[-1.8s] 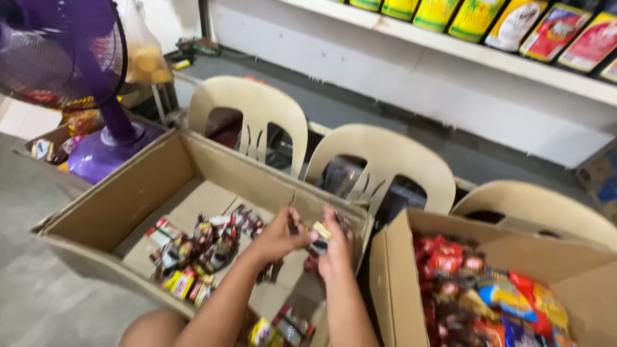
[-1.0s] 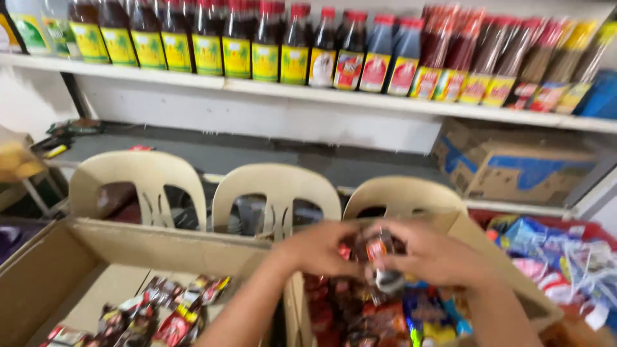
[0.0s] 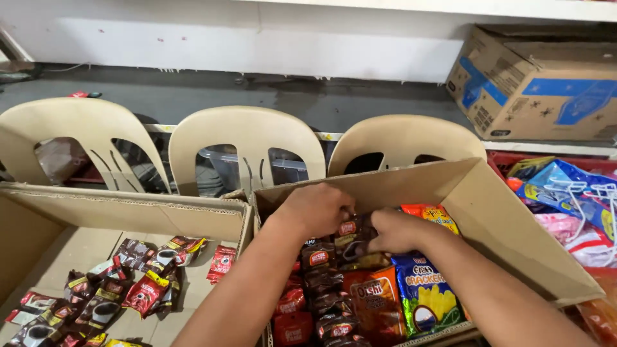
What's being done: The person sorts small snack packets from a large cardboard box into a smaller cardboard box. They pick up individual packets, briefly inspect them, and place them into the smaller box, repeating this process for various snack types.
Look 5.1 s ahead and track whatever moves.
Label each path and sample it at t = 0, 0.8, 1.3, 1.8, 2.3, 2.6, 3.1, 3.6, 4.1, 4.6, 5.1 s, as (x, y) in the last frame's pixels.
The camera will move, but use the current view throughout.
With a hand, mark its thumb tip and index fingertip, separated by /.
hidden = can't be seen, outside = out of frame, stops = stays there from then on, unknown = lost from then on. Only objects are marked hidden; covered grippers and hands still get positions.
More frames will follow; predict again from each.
brown coffee sachet bunch: (354, 241) (348, 244) (358, 232) (354, 224) stops
brown coffee sachet bunch: (170, 255) (170, 255) (170, 255) (170, 255) (170, 255) (170, 255) (170, 255) (180, 264) (182, 239) (176, 230) (181, 231)
red and yellow Nescafe sachet: (190, 250) (190, 250) (190, 250) (190, 250) (190, 250) (186, 267) (176, 285) stops
left hand: (342, 223)/(351, 213) (342, 214)/(347, 205) (341, 206)/(342, 195) (170, 231)/(168, 224) (149, 289)/(145, 259) (159, 298)/(146, 267) (168, 296)/(145, 268) (165, 277)/(154, 256) (171, 253)/(166, 245) (158, 244)/(163, 232) (165, 243)/(161, 245)
right hand: (360, 255)/(370, 252) (369, 262)/(364, 246) (372, 247)/(360, 224) (384, 209)/(385, 224) (206, 255)/(201, 235) (202, 272)/(202, 259) (211, 248)/(203, 246) (189, 245)/(201, 250) (186, 213)/(185, 218) (166, 210)/(172, 209) (175, 203)/(180, 208)

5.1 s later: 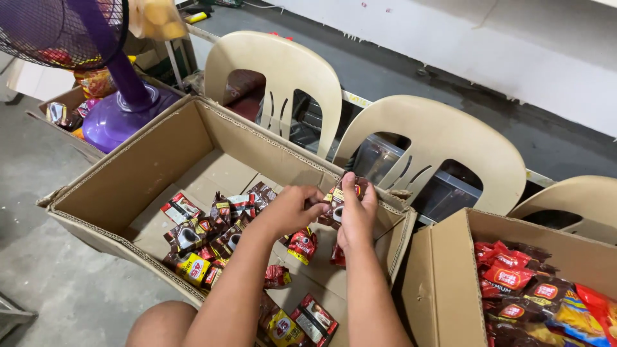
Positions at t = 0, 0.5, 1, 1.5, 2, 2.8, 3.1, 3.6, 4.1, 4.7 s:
brown coffee sachet bunch: (341, 202) (335, 201) (325, 194) (335, 187) (327, 184) outside outside (557, 333) (544, 331) (542, 334)
left hand: (327, 208)/(319, 208) (325, 211)/(315, 201) (322, 188)/(315, 184) (318, 184)/(312, 193) (309, 180)/(308, 175) outside outside/(590, 306) (553, 312)/(537, 291) (524, 276)/(544, 267) (570, 294)/(551, 264)
right hand: (352, 175)/(347, 180) (352, 173)/(344, 177) (340, 176)/(342, 172) (326, 178)/(333, 180) (315, 180)/(333, 178) outside (577, 340)/(569, 310) (551, 341)/(540, 330) outside/(536, 340) outside/(534, 334)

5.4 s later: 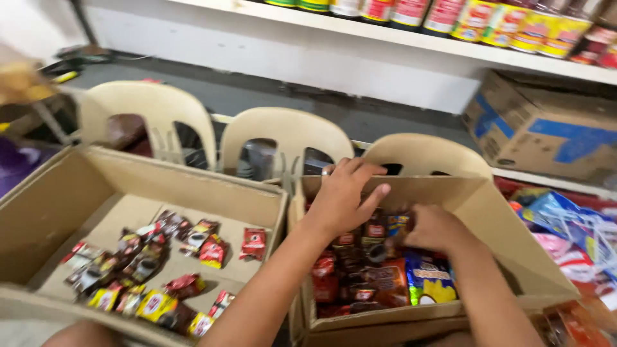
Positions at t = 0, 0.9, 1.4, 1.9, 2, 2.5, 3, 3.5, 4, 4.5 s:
brown coffee sachet bunch: (198, 237) (201, 238) (205, 241) (208, 230) (204, 222) (199, 225) (195, 206) (206, 205) (205, 206) (207, 212)
left hand: (380, 195)/(374, 174) (180, 255)/(175, 235) (202, 248)/(187, 239) (202, 240)/(193, 233) (198, 228)/(190, 219) (188, 217)/(187, 217) (183, 211)/(178, 208) (195, 207)/(189, 212) (200, 221)/(189, 221) (191, 224)/(186, 226)
right hand: (389, 247)/(394, 212) (216, 221)/(214, 216) (203, 238)/(206, 225) (204, 220)/(211, 211) (203, 206)/(208, 204) (181, 205)/(190, 207) (192, 188)/(188, 189) (198, 186)/(197, 184) (207, 178)/(202, 182) (210, 181)/(207, 185)

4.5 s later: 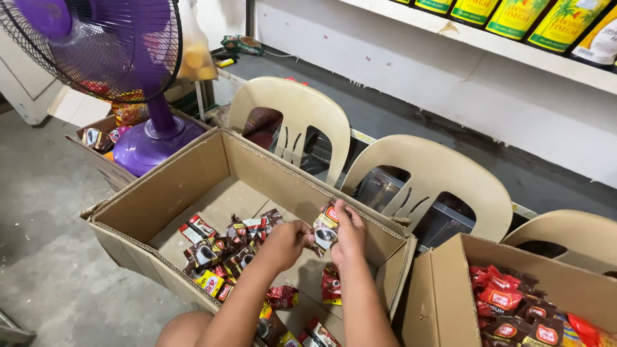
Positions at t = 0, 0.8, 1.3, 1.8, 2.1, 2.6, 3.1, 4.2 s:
brown coffee sachet bunch: (326, 228) (313, 229) (346, 216) (315, 215) (319, 215) (448, 250) outside outside
left hand: (312, 237)/(306, 236) (314, 248)/(300, 243) (301, 275)/(299, 264) (318, 221)/(314, 216) (309, 217)/(307, 222) (408, 239)/(410, 223) outside outside/(543, 345)
right hand: (343, 201)/(335, 203) (320, 220)/(319, 200) (361, 203)/(362, 190) (339, 205)/(322, 202) (337, 208)/(321, 207) (449, 268)/(461, 227) outside outside

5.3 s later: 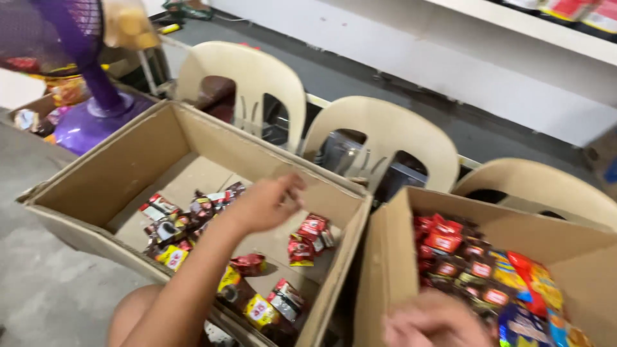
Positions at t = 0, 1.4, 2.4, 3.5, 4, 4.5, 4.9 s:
brown coffee sachet: (234, 193) (251, 196) (271, 186) (280, 167) (273, 174) (261, 179) (261, 181)
left hand: (299, 203)/(299, 189) (243, 189)/(230, 188) (264, 173)/(268, 176) (268, 174)/(263, 171) (255, 173)/(256, 176) (242, 158)/(243, 164) (234, 146)/(245, 144)
right hand: (407, 329)/(413, 315) (253, 193)/(258, 190) (275, 185)/(272, 170) (294, 144)/(292, 153) (289, 154)/(284, 161) (275, 186)/(275, 173) (268, 188)/(282, 160)

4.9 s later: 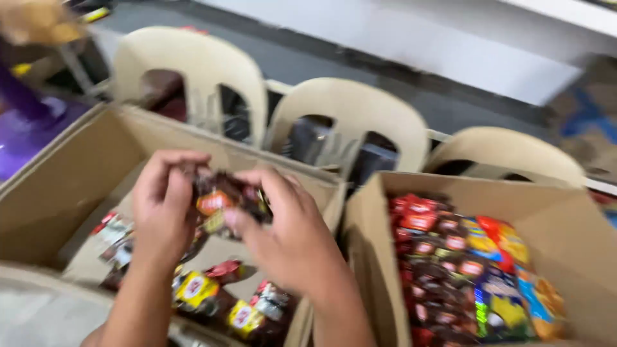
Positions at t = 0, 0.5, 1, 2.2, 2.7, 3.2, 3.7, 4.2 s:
brown coffee sachet: (224, 202) (538, 330) (479, 303) hidden hidden hidden hidden hidden
brown coffee sachet bunch: (194, 246) (194, 246) (194, 246) (194, 246) (197, 242) (200, 239) (203, 236) (225, 203)
left hand: (184, 168)/(199, 163) (538, 324)/(504, 304) (460, 286)/(475, 267) (462, 288)/(446, 281) (230, 219)/(223, 204) (219, 259)/(212, 247) (191, 244)/(188, 241) (216, 210)/(207, 208)
right hand: (231, 213)/(243, 178) (528, 340)/(516, 302) (481, 321)/(486, 303) (473, 305)/(489, 296) (275, 281)/(276, 269) (252, 265)/(248, 243) (217, 261)/(218, 245) (222, 191)/(220, 197)

